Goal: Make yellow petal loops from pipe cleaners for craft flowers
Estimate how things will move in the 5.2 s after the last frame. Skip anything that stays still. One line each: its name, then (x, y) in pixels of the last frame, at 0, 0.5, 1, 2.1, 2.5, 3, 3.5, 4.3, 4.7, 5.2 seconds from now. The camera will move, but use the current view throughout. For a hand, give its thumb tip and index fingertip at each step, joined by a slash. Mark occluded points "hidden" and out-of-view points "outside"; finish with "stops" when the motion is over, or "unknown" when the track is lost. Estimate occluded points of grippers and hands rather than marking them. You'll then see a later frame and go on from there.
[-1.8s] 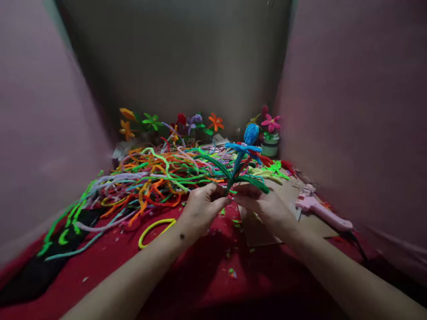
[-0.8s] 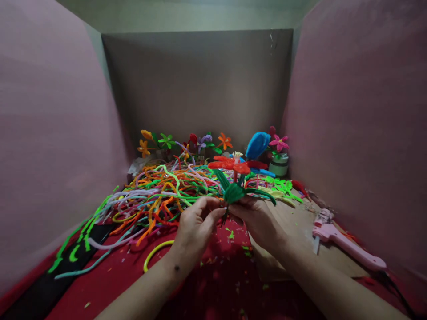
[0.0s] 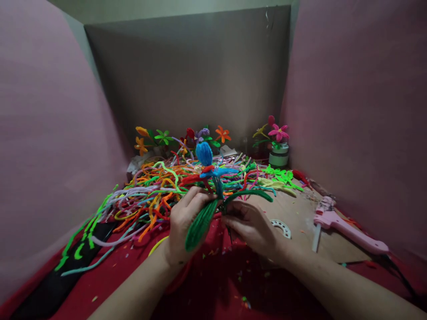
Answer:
blue and red pipe cleaner flower bouquet: (215, 187) (219, 183) (214, 191) (231, 181) (225, 183) (225, 185) (235, 179) (233, 180) (235, 183) (230, 185)
left hand: (216, 206)/(218, 202) (212, 194)/(207, 190) (224, 196)/(220, 200) (219, 202)/(217, 192) (226, 209)/(228, 210) (228, 207)/(228, 207) unknown
right hand: (222, 220)/(223, 221) (225, 214)/(231, 219) (221, 226)/(222, 232) (230, 209)/(232, 222) (230, 213)/(230, 219) (227, 213)/(228, 220) (231, 203)/(227, 207) (246, 191)/(244, 184) (240, 195)/(240, 187) (237, 198)/(239, 196)

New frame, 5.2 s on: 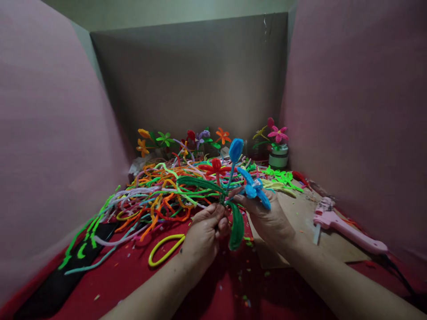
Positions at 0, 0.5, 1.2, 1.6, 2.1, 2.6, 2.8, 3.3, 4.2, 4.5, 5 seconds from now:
blue and red pipe cleaner flower bouquet: (230, 185) (227, 185) (227, 183) (231, 177) (229, 179) (232, 184) (227, 180) (225, 178) (215, 174) (219, 174) (220, 169)
left hand: (229, 207)/(222, 213) (228, 208)/(224, 212) (227, 206)/(227, 215) (228, 204)/(234, 212) (227, 205)/(233, 213) (228, 206)/(229, 210) (221, 202)/(222, 214) (220, 202)/(220, 210) (218, 198)/(218, 205) (220, 201)/(223, 198) (220, 207)/(217, 194)
right hand: (237, 197)/(239, 195) (234, 197)/(236, 196) (234, 195)/(235, 194) (233, 201)/(231, 195) (238, 197)/(236, 189) (237, 190)/(230, 197) (236, 195)/(224, 197) (230, 205)/(224, 189) (220, 224)/(211, 209) (220, 216)/(212, 210) (213, 201)/(214, 203)

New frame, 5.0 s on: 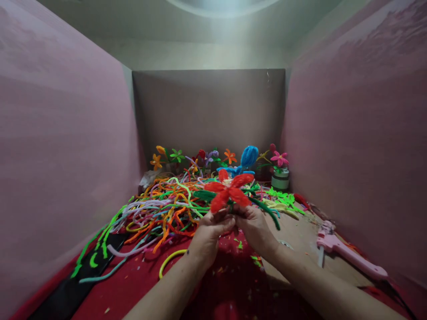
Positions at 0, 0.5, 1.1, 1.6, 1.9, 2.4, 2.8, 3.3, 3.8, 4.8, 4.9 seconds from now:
blue and red pipe cleaner flower bouquet: (234, 187) (244, 187) (242, 188) (244, 190) (242, 194) (244, 195) (246, 195) (245, 189) (241, 195) (225, 205) (223, 201)
left hand: (234, 221)/(230, 209) (231, 217)/(230, 216) (231, 218)/(230, 216) (230, 215)/(229, 216) (228, 209)/(237, 219) (251, 237)/(256, 243) (265, 260)/(269, 255) (215, 206)/(211, 200) (201, 204)/(208, 206) (224, 216)/(225, 215) unknown
right hand: (228, 215)/(228, 218) (237, 212)/(232, 214) (236, 212)/(230, 213) (240, 213)/(232, 211) (238, 218)/(231, 215) (236, 219)/(231, 224) (240, 221)/(233, 222) (240, 217)/(233, 216) (239, 219)/(230, 223) (238, 214)/(241, 221) (253, 198)/(252, 198)

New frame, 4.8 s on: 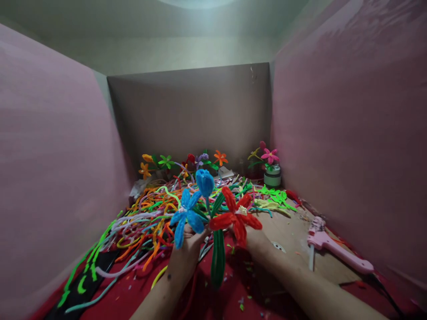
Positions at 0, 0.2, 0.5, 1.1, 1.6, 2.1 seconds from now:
blue and red pipe cleaner flower bouquet: (212, 216) (212, 211) (219, 209) (232, 197) (247, 192) (253, 197)
right hand: (227, 224)/(230, 231) (242, 205)/(241, 204) (252, 195)/(248, 193) (234, 190)/(234, 186) (246, 183)/(245, 183) (256, 189)/(257, 191)

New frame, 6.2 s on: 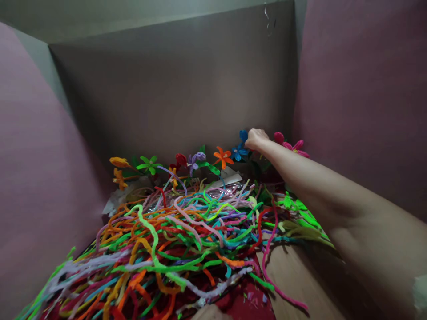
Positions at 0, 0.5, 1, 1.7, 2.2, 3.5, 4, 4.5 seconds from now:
right hand: (247, 148)/(250, 141) (255, 135)/(252, 132) (244, 157)/(234, 165) (290, 298)/outside (300, 251)/(323, 286) outside outside outside

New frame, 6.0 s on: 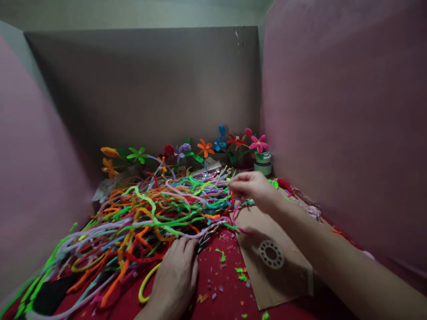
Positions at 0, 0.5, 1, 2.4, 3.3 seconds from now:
pale yellow pipe cleaner pieces: hidden hidden (255, 167) (249, 191) (258, 185)
right hand: (229, 187)/(225, 189) (226, 180)/(227, 177) (256, 164)/(253, 159) (256, 199)/(252, 195) (259, 193)/(257, 193)

